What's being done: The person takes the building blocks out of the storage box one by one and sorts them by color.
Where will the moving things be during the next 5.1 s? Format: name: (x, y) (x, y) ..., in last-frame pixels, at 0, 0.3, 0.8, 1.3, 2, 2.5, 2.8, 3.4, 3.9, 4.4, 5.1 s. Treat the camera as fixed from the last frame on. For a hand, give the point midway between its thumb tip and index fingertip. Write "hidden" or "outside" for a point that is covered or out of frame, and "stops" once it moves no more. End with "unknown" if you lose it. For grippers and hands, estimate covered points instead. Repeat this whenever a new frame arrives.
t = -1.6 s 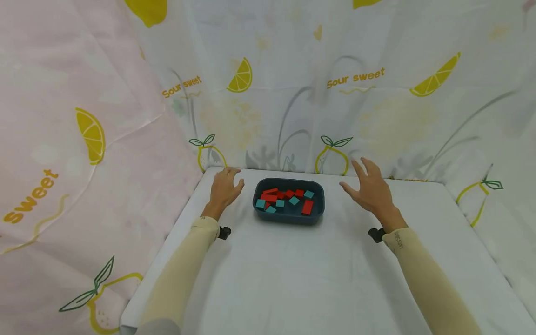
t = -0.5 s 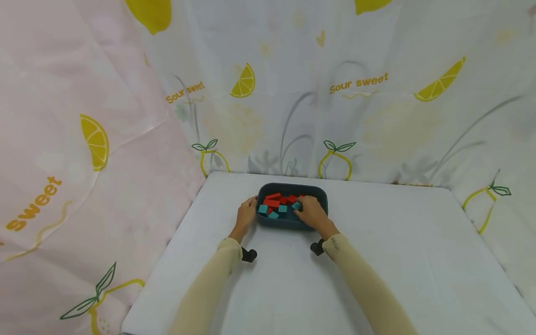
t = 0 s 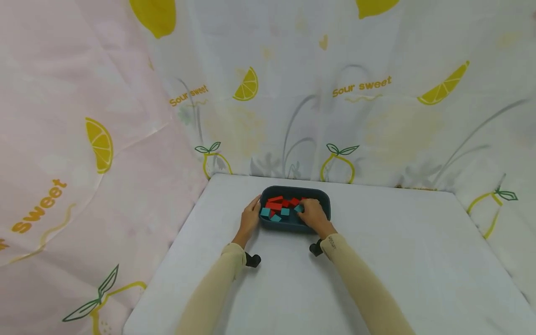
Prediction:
teal cube block: (299, 208) (299, 209) (309, 196) (339, 197) (344, 214) stops
teal cube block: (314, 203) (314, 203) (314, 203) (314, 203) (314, 203) (314, 203) (314, 203) (312, 204) (310, 203) (314, 197) (347, 197)
right hand: (294, 210) (294, 210) (305, 197) (337, 196) (342, 213) (339, 207) (321, 194) (304, 204) (308, 205) (312, 199) (343, 197)

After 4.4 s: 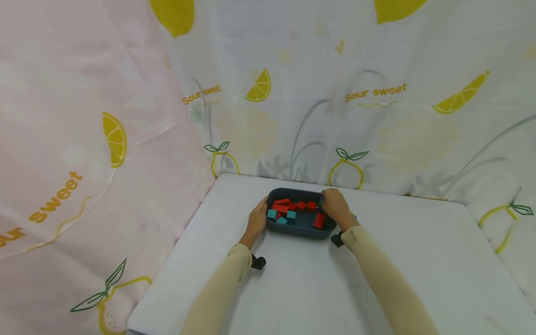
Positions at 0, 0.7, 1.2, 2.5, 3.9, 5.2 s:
teal cube block: (322, 201) (356, 203) (364, 217) (360, 222) stops
teal cube block: (291, 215) (291, 215) (291, 215) (291, 215) (291, 214) (355, 206)
right hand: (320, 202) (352, 202) (359, 218) (339, 207) (286, 215) (349, 205)

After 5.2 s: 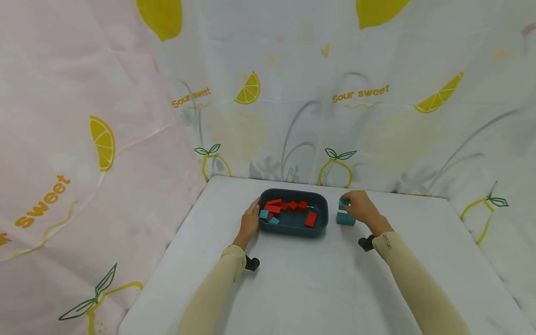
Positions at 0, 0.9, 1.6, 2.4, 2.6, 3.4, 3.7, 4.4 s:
teal cube block: (344, 204) (360, 218) stops
teal cube block: (264, 215) (264, 215) (264, 215) (264, 215) (264, 215) (264, 214) (263, 214) (296, 201)
right hand: (338, 203) (358, 218) (355, 220) (295, 201) (279, 203) (259, 217) (259, 216) (292, 201)

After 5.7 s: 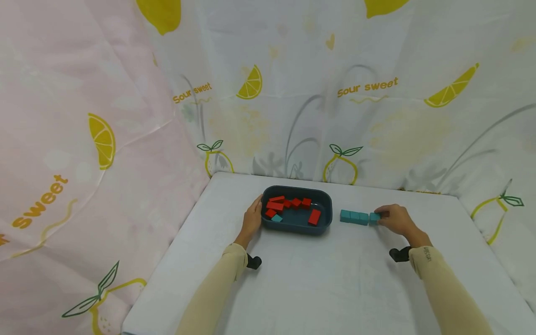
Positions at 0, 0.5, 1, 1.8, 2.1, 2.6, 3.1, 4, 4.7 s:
teal cube block: (277, 219) (277, 219) (277, 219) (277, 219) (277, 219) (276, 219) (277, 217) (292, 198) (343, 190)
right hand: (373, 218) (371, 221) (366, 213) (293, 208) (275, 213) (273, 220) (274, 221) (286, 200) (338, 194)

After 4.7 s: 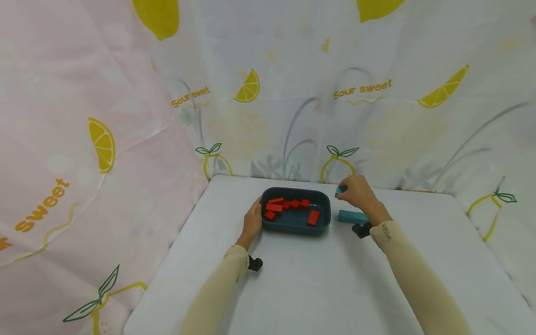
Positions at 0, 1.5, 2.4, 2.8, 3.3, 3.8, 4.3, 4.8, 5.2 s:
teal cube block: (341, 190) (380, 220) stops
red rectangular block: (313, 218) (313, 218) (313, 218) (313, 218) (311, 218) (312, 213) (329, 208) (342, 224) (342, 234)
right hand: (335, 194) (376, 222) (320, 205) (305, 212) (306, 222) (308, 218) (323, 209) (335, 227) (335, 235)

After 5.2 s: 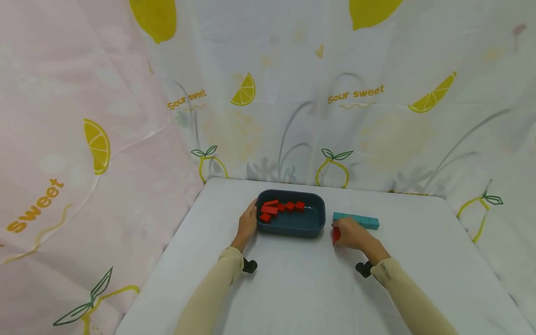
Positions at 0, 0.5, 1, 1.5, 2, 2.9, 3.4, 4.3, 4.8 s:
small red block: (300, 206) (300, 206) (300, 206) (300, 206) (300, 206) (298, 206) (298, 206) (320, 193) (342, 212)
right hand: (329, 237) (330, 239) (329, 239) (314, 209) (300, 206) (296, 208) (297, 210) (314, 197) (338, 213)

